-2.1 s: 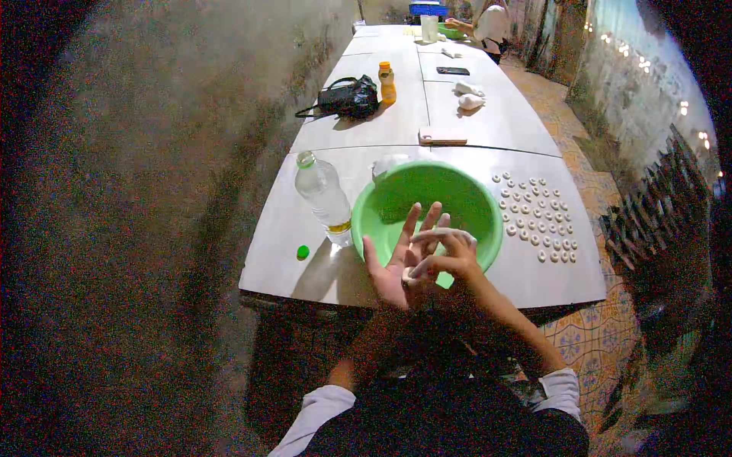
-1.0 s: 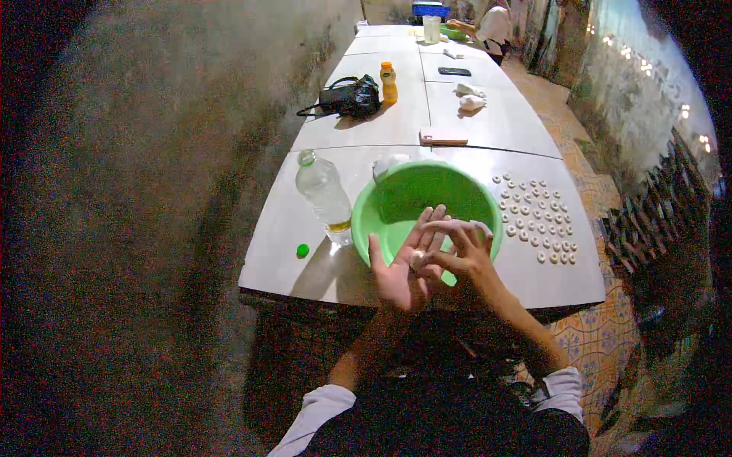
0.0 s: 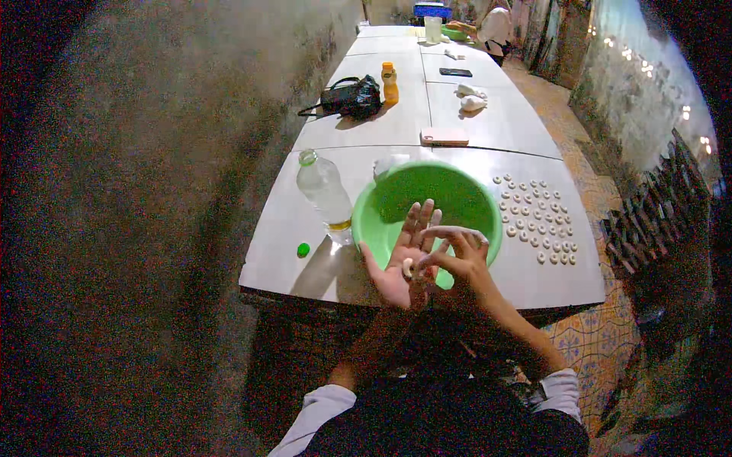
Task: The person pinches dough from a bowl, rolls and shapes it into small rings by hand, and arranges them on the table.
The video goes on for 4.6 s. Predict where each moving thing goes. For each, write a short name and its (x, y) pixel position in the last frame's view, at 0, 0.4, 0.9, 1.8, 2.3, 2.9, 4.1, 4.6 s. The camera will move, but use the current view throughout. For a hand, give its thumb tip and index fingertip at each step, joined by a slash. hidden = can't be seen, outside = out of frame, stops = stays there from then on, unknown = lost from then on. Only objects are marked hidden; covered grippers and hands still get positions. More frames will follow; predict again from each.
small dough ring: (408, 267) (409, 271) (406, 271) (419, 263) (417, 266) (430, 237) (435, 237) (430, 257)
right hand: (425, 279)/(419, 262) (420, 273)/(412, 263) (417, 276)/(410, 259) (424, 263)/(420, 241) (427, 275)/(412, 247) (436, 255)/(439, 243) (441, 243)/(443, 232) (438, 258)/(436, 239)

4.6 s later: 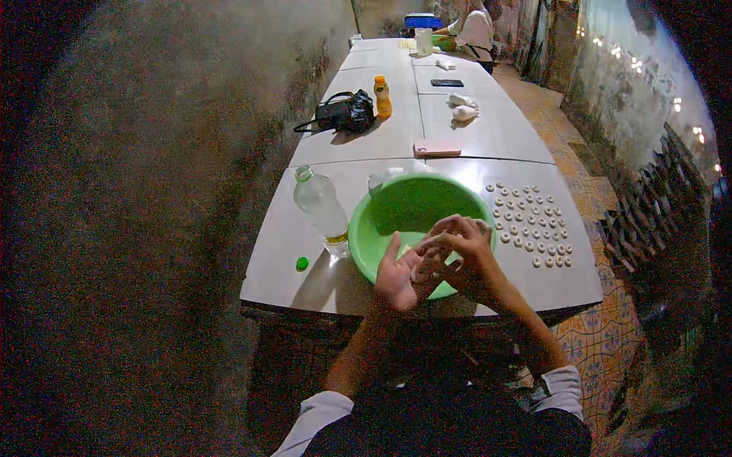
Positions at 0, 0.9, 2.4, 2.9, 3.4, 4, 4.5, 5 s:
small dough ring: (426, 265) (412, 273) (407, 270) (395, 272) (396, 264) (510, 263) (523, 255) (526, 258)
left hand: (395, 227)/(440, 226) (382, 230)/(431, 216) (360, 233)/(418, 208) (343, 240)/(400, 207) (357, 231)/(405, 214) (453, 238)/(471, 228) (515, 266)/(509, 256) (521, 277)/(506, 261)
right hand: (433, 266)/(430, 247) (427, 280)/(422, 266) (419, 275)/(402, 256) (415, 273)/(411, 243) (400, 278)/(400, 265) (508, 267)/(512, 263) (519, 260)/(520, 250) (521, 274)/(524, 262)

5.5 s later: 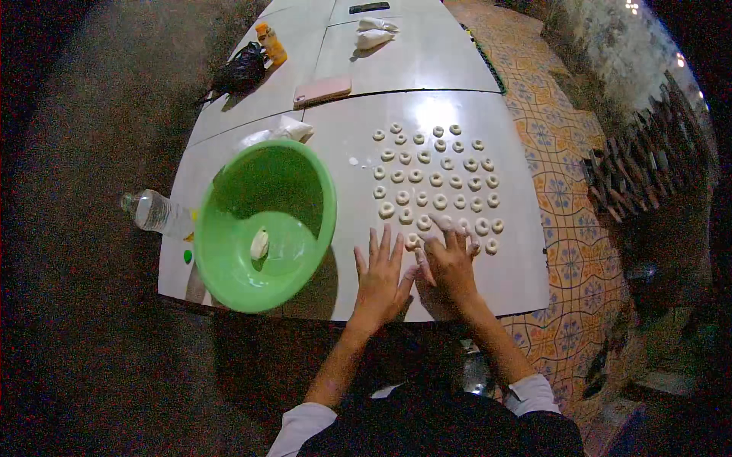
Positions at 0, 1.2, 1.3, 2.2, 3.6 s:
large lump of dough: (260, 244) (260, 244) (272, 248) (216, 235) (215, 245)
left hand: (415, 264)/(400, 234) (242, 237)/(239, 213) (243, 242)/(242, 220) (234, 227)/(238, 205) (236, 232)/(251, 223)
right hand: (424, 254)/(424, 239) (280, 244)/(263, 233) (289, 245)/(279, 237) (240, 238)/(239, 214) (235, 252)/(218, 223)

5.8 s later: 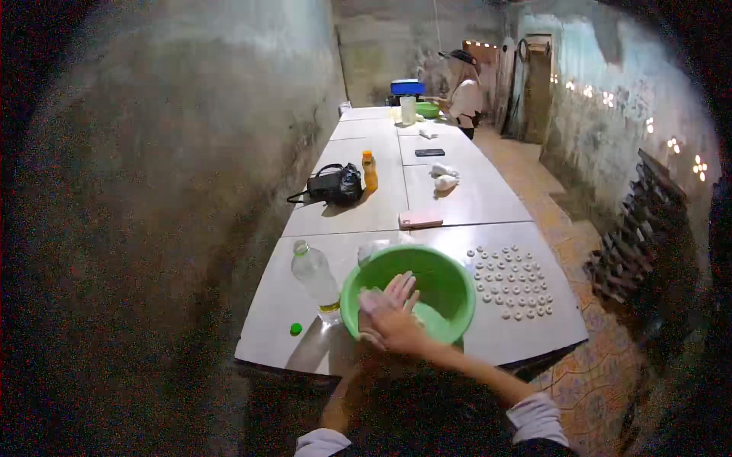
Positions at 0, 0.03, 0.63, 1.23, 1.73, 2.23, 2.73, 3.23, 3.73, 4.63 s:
left hand: (382, 286)/(414, 273) (384, 284)/(417, 272) (386, 291)/(413, 272) (382, 292)/(421, 284) (393, 317)/(425, 305) (389, 315)/(419, 300) (375, 312)/(417, 296) (407, 321)/(449, 309) (380, 330)/(410, 296) (391, 307)/(418, 291)
right hand: (385, 295)/(393, 273) (381, 299)/(394, 277) (365, 328)/(373, 292) (392, 324)/(396, 288) (374, 352)/(387, 310) (413, 364)/(415, 326) (408, 374)/(407, 335) (372, 352)/(366, 326) (379, 353)/(374, 329) (419, 347)/(422, 306)

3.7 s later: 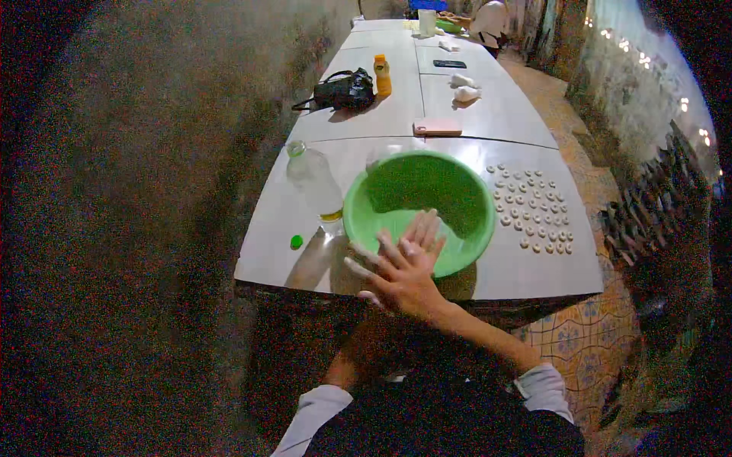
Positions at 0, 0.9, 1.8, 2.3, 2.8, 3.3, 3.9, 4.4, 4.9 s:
small round dough piece: hidden (402, 267) (375, 257) (378, 253) (369, 252) (366, 254) (362, 258) (369, 255) (361, 259)
left hand: (375, 246)/(412, 209) (388, 220)/(420, 203) (350, 207)/(401, 194) (349, 203)/(411, 195) (342, 205)/(409, 198) (338, 205)/(406, 199) (332, 210)/(400, 204) (342, 209)/(409, 209) (330, 210)/(406, 210)
right hand: (374, 273)/(369, 244) (419, 268)/(425, 219) (379, 288)/(376, 251) (377, 288)/(379, 240) (368, 295)/(375, 243) (362, 292)/(363, 243) (363, 289)/(362, 244) unknown

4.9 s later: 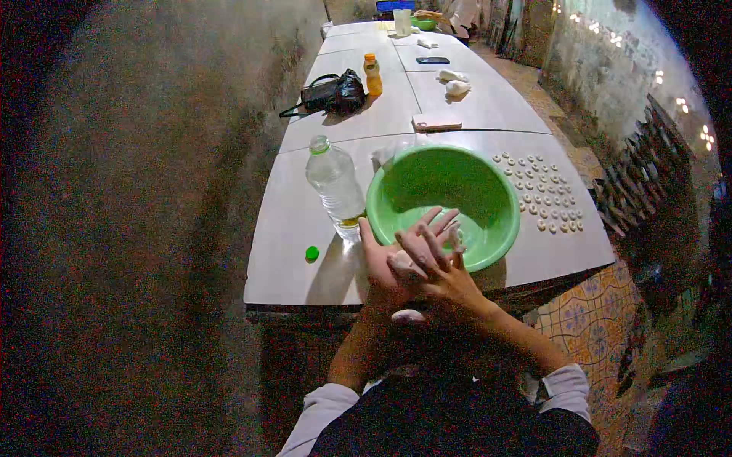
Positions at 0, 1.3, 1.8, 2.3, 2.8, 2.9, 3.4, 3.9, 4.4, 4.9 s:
small round dough piece: (398, 262) (412, 264) (412, 265) (412, 260) (413, 260) (413, 257) (419, 263) (418, 262) (412, 254) (408, 252)
left hand: (358, 213)/(439, 205) (370, 212)/(451, 210) (374, 211)/(453, 209) (376, 203)/(458, 203) (378, 205)/(455, 205) (377, 204)/(458, 202) (383, 208)/(461, 209) (382, 208)/(461, 209) (345, 234)/(404, 179) (343, 227)/(414, 181)
right hand: (408, 293)/(396, 256) (412, 311)/(410, 259) (417, 298)/(413, 255) (422, 284)/(411, 252) (415, 296)/(419, 241) (416, 296)/(417, 243) (424, 291)/(416, 254) (420, 304)/(421, 251) (409, 305)/(429, 241) (402, 299)/(413, 238)

